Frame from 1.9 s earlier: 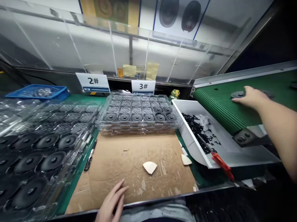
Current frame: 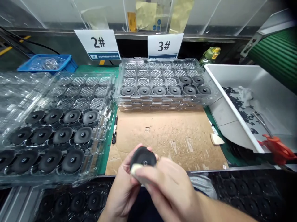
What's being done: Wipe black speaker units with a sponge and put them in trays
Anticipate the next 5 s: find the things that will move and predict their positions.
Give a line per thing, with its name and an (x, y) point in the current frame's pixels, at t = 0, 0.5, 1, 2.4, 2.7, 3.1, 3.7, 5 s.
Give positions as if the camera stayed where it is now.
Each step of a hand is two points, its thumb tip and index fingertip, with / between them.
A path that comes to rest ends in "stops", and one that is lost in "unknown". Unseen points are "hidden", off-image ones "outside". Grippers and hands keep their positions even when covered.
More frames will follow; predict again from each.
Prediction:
black speaker unit: (143, 162) (169, 151) (190, 143) (169, 174) (178, 184) (173, 186) (181, 185) (191, 208)
white wedge sponge: (136, 171) (173, 155) (166, 138) (150, 181) (155, 162) (173, 171) (175, 173) (171, 176)
right hand: (151, 174)/(137, 163) (203, 171)/(186, 160) (198, 132)/(187, 127) (195, 199)/(178, 186) (204, 170)/(185, 167) (181, 171)/(171, 163) (178, 174)/(170, 167) (176, 179)/(167, 170)

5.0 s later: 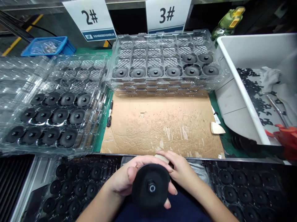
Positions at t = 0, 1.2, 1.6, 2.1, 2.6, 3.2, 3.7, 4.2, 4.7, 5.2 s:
black speaker unit: (151, 187) (151, 150) (149, 152) (152, 153) (155, 154) (153, 139) (150, 154) (143, 162) (125, 153) (102, 160)
white wedge sponge: (162, 160) (150, 161) (141, 162) (155, 140) (156, 124) (144, 145) (161, 148) (153, 140) (149, 136) (139, 137)
left hand: (132, 170)/(170, 170) (145, 158)/(145, 133) (147, 161)/(147, 139) unknown
right hand: (163, 162)/(156, 154) (170, 175)/(154, 161) (159, 179)/(143, 165) (172, 161)/(157, 147) (170, 132)/(157, 126) (161, 151)/(149, 138) (171, 154)/(156, 145) (146, 152)/(130, 149) (152, 139)/(147, 135) (142, 135)/(137, 129)

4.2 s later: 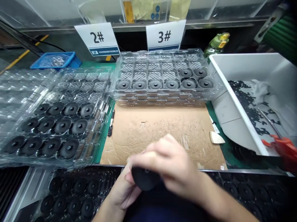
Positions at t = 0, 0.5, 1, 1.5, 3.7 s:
black speaker unit: (146, 175) (128, 166) (106, 173) (122, 171) hidden
white wedge sponge: (155, 151) (151, 147) (142, 148) (145, 144) (145, 144)
left hand: (137, 173)/(150, 154) (119, 171)/(134, 148) (87, 174)/(109, 150) (133, 186)/(99, 156) outside
right hand: (150, 165)/(134, 162) (154, 149)/(148, 146) (143, 145)/(139, 139) (142, 163)/(139, 155) unknown

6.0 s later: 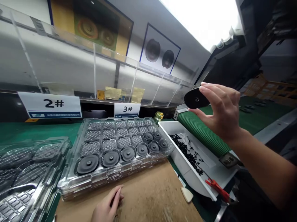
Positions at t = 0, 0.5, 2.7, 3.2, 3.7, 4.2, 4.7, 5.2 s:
black speaker unit: (197, 99) (189, 209) outside outside outside outside outside outside
left hand: (119, 194)/(122, 188) (125, 193)/(127, 190) outside unknown
right hand: (194, 109)/(200, 90) (199, 220)/(176, 192) outside outside outside outside outside outside

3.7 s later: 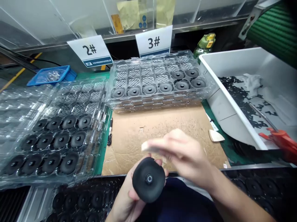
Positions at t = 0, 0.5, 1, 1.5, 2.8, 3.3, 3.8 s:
white wedge sponge: (149, 148) (159, 155) (166, 142) (144, 182) (127, 199) (146, 164) (129, 151)
black speaker unit: (148, 180) (138, 176) (148, 170) (147, 169) hidden hidden (141, 166)
left hand: (137, 187)/(151, 159) (122, 184)/(140, 156) (138, 177)/(146, 152) (144, 177)/(147, 150) unknown
right hand: (161, 155)/(147, 150) (165, 157)/(158, 150) (170, 147)/(161, 138) (161, 194)/(143, 184) (152, 189)/(133, 188) (151, 171)/(136, 171) (151, 156)/(136, 152)

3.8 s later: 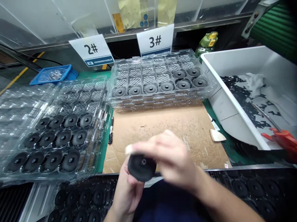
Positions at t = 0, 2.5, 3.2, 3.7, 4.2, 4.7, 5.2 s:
white wedge sponge: (130, 149) (145, 153) (137, 182) (142, 157) (144, 147) (143, 151) (143, 150)
black speaker unit: (142, 165) (134, 178) (134, 166) (145, 180) (136, 180) (127, 181) (120, 174)
left hand: (131, 174)/(138, 147) (123, 184)/(134, 157) (131, 176)/(135, 151) (136, 187)/(140, 158) unknown
right hand: (152, 155)/(137, 150) (154, 154)/(140, 155) (137, 182)/(123, 177) (159, 183)/(142, 174) (153, 156)/(139, 153) (151, 146)/(143, 145) (167, 154)/(155, 142)

